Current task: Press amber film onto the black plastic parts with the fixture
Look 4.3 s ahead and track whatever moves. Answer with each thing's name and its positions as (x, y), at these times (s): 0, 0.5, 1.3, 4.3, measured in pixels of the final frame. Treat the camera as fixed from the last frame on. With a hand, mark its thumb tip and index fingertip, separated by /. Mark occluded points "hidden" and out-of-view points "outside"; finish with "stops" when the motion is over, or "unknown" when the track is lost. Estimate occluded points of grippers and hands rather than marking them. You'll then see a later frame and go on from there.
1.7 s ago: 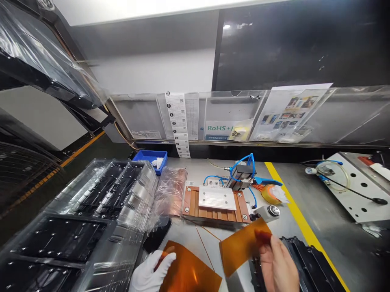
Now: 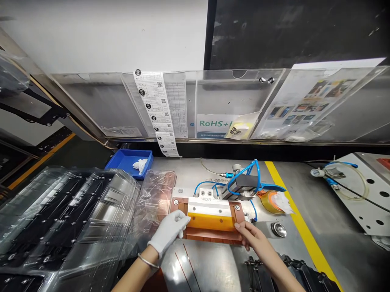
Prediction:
left hand: (191, 217)/(185, 226) (190, 209)/(184, 216) (192, 209)/(186, 214) (221, 241)/(218, 223)
right hand: (234, 224)/(241, 237) (230, 214)/(236, 225) (247, 228)/(251, 232) (258, 260)/(249, 245)

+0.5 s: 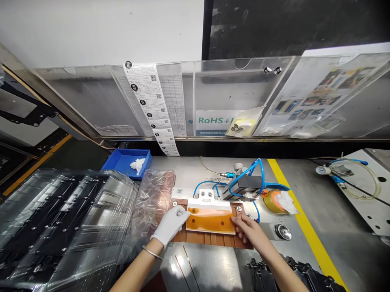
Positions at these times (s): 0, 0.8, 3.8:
left hand: (189, 212)/(183, 218) (191, 212)/(185, 217) (222, 247)/(219, 226)
right hand: (231, 216)/(238, 227) (250, 231)/(254, 235) (262, 266)/(251, 249)

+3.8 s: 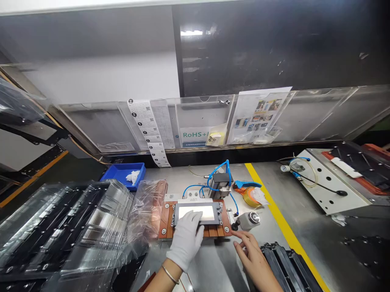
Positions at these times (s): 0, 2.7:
black plastic part: (197, 214) (202, 282)
left hand: (204, 230)/(203, 216) (163, 277)/(172, 278)
right hand: (236, 242)/(230, 234) outside/(221, 280)

